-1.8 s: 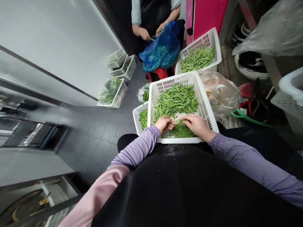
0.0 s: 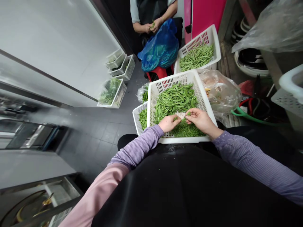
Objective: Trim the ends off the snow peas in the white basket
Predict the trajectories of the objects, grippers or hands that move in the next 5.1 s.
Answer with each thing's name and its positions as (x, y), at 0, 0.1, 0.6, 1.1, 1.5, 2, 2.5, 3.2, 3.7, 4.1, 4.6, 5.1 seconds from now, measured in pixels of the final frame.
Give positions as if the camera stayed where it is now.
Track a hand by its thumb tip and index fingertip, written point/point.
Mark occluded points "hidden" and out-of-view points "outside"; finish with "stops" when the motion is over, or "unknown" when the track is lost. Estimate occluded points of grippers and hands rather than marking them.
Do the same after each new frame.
handful of snow peas: hidden hidden hidden hidden (216, 99) (193, 117) (194, 116) (196, 114) (193, 114) (207, 107) (189, 118) (191, 118)
snow pea pod: (181, 117) (182, 117) (188, 116) (180, 119) hidden hidden hidden hidden hidden hidden hidden hidden
snow pea pod: hidden hidden hidden hidden hidden hidden (183, 122) (186, 119) (186, 116) hidden hidden hidden
left hand: (180, 120)/(181, 122) (181, 121)/(180, 119) (176, 123)/(177, 117) (180, 120)/(181, 121) (182, 125)/(184, 130) (182, 132)/(183, 126) (182, 121)/(182, 125) (183, 122)/(183, 127) (183, 115)/(184, 119) (170, 130)/(171, 128) (180, 124)/(177, 125) (180, 119)/(180, 121)
right hand: (183, 117)/(186, 115) (182, 118)/(185, 116) (184, 116)/(187, 114) (182, 120)/(182, 121) (206, 100)/(205, 100) (187, 117)/(186, 116) (185, 122)/(183, 122) (189, 115)/(188, 113) (188, 114)/(188, 113) (207, 100)/(207, 100) (181, 120)/(181, 120) (184, 118)/(183, 120)

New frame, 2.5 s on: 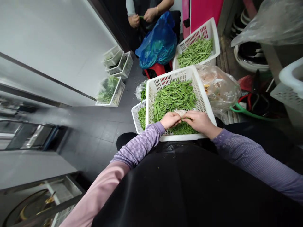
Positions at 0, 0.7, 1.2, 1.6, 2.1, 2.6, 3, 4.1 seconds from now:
handful of snow peas: (193, 113) (194, 111) (192, 111) (206, 104) (187, 115) (190, 115) (194, 112) (202, 106)
snow pea pod: (181, 119) (185, 116) (185, 113) hidden hidden hidden hidden hidden
left hand: (181, 118)/(180, 122) (181, 120)/(182, 124) (182, 113)/(183, 117) (169, 128)/(170, 126) (178, 121)/(176, 122) (178, 117)/(178, 118) (175, 124)/(179, 120) (175, 126)/(180, 122)
right hand: (184, 119)/(181, 120) (187, 112)/(186, 110) (186, 111)/(186, 110) (205, 96)/(206, 97) (179, 118)/(179, 118) (183, 116)/(182, 117) (186, 112)/(186, 113) (194, 103)/(201, 104)

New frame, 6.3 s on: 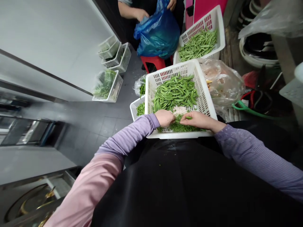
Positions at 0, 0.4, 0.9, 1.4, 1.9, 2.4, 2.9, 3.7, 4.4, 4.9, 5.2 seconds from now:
handful of snow peas: (188, 117) (204, 108) (203, 106) (196, 118) (189, 123) (193, 121) (194, 123) (188, 113) (186, 115) (189, 113) (193, 110)
snow pea pod: (178, 118) (196, 106) hidden hidden hidden hidden hidden hidden hidden hidden hidden
snow pea pod: hidden hidden hidden (163, 114) (183, 115) (181, 110) (180, 116) (181, 114) hidden hidden hidden
left hand: (174, 122)/(171, 124) (184, 116)/(186, 121) (163, 126)/(165, 123) (165, 115)/(164, 115) (181, 110)/(179, 114) (179, 115)/(177, 117) (174, 115)/(175, 118) (182, 114)/(180, 119) (182, 107)/(186, 109) (180, 113)/(178, 115) (180, 117)/(179, 120)
right hand: (179, 124)/(182, 125) (196, 97)/(200, 102) (198, 98)/(200, 99) (184, 110)/(186, 109) (175, 119)/(181, 118) (181, 114)/(184, 114) (181, 119)/(183, 116) (179, 118)/(181, 120) (176, 117)/(182, 118) (183, 116)/(186, 117) (183, 112)/(187, 112)

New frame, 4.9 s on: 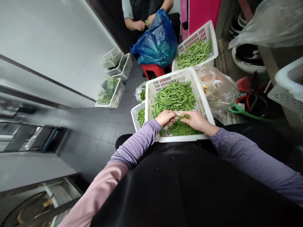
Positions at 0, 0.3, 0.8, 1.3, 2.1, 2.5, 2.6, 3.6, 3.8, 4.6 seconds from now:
handful of snow peas: (187, 117) (190, 113) (193, 110) (190, 113) (197, 117) (187, 114) (187, 115) (186, 119) (190, 113) (185, 117)
snow pea pod: (179, 116) (181, 115) (185, 114) (182, 115) hidden hidden hidden hidden hidden hidden
snow pea pod: hidden hidden hidden hidden hidden (177, 123) (179, 119) (180, 118) (181, 116) hidden
left hand: (177, 116)/(176, 118) (178, 121)/(177, 123) (183, 117)/(182, 123) (179, 113)/(176, 119) (174, 131)/(174, 130) (180, 125)/(177, 126) (179, 120)/(177, 123) (177, 121)/(177, 124) (179, 113)/(180, 117) (178, 109)/(181, 110)
right hand: (181, 120)/(184, 120) (180, 116)/(184, 115) (183, 111)/(186, 111) (179, 117)/(183, 118) (186, 110)/(191, 110) (179, 118)/(181, 116) (181, 117)/(181, 115) (183, 119)/(180, 117) (181, 117)/(184, 116) (179, 118)/(179, 117)

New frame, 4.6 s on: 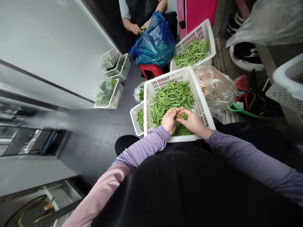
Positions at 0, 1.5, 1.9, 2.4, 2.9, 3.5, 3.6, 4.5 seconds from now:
handful of snow peas: (184, 117) (183, 122) (209, 103) (194, 114) (188, 119) (188, 119) (188, 119) (189, 125)
snow pea pod: hidden hidden hidden (168, 120) (180, 118) (181, 120) stops
left hand: (177, 109)/(179, 110) (174, 122)/(173, 125) (179, 131)/(183, 128) (169, 124)/(169, 123) (179, 122)/(180, 118) (178, 123)/(179, 124) (179, 124)/(180, 123) (167, 116)/(170, 113)
right hand: (178, 119)/(178, 117) (181, 120)/(178, 118) (200, 94)/(204, 99) (187, 108)/(188, 107) (177, 115)/(182, 114) (177, 115)/(182, 116) (177, 115)/(181, 116) (177, 121)/(179, 120)

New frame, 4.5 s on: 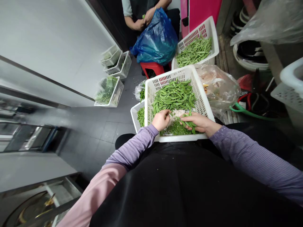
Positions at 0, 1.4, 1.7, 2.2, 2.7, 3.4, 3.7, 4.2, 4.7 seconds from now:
handful of snow peas: (191, 125) (184, 117) (186, 116) (185, 117) (193, 110) (188, 115) (188, 113) (195, 114) (188, 114)
snow pea pod: hidden (173, 126) (177, 119) (177, 117) hidden hidden hidden hidden hidden
left hand: (168, 116)/(171, 113) (171, 122)/(172, 125) (175, 117)/(178, 118) (173, 117)/(174, 116) (174, 125)/(175, 126) (173, 125)/(170, 128) (178, 112)/(178, 114) (163, 132)/(162, 130) (176, 123)/(177, 125)
right hand: (179, 121)/(180, 120) (177, 122)/(178, 119) (177, 121)/(180, 119) (180, 119)/(180, 118) (182, 110)/(187, 108) (182, 116)/(180, 113) (177, 114)/(181, 116) (188, 101)/(191, 106) (178, 118)/(180, 116)

